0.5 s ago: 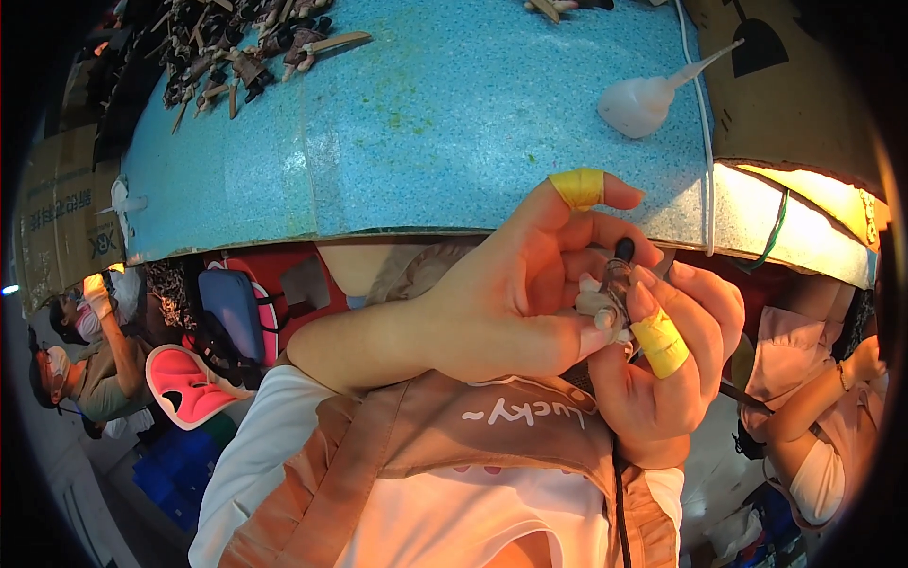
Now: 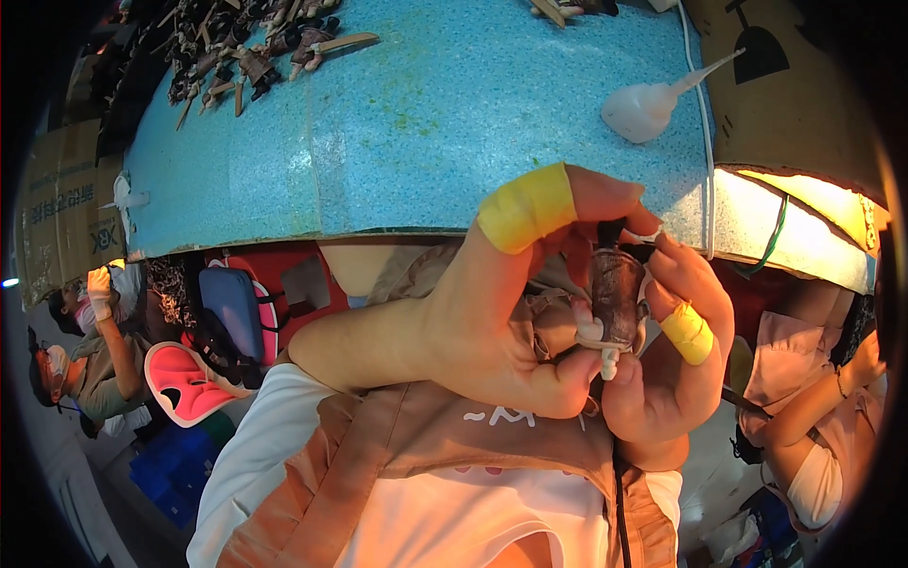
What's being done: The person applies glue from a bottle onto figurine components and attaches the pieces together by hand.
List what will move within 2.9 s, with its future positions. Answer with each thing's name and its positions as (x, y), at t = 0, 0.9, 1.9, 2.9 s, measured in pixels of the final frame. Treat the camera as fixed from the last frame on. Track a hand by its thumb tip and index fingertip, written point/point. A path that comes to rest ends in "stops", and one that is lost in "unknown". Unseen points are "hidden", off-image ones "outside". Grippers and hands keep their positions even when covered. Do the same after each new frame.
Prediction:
translucent glue bottle with long nozzle: (641, 111) (641, 111) (655, 119) (752, 423)
brown figurine with sword: (614, 298) (551, 216) hidden hidden
brown figurine with pale limbs: hidden outside hidden (642, 252)
left hand: (593, 350)/(619, 180) (518, 242)/(536, 103) (507, 4)/outside (649, 292)/(665, 241)
right hand: (609, 351)/(647, 288) (698, 215)/(729, 132) (635, 140)/(665, 99) (742, 465)/(778, 393)

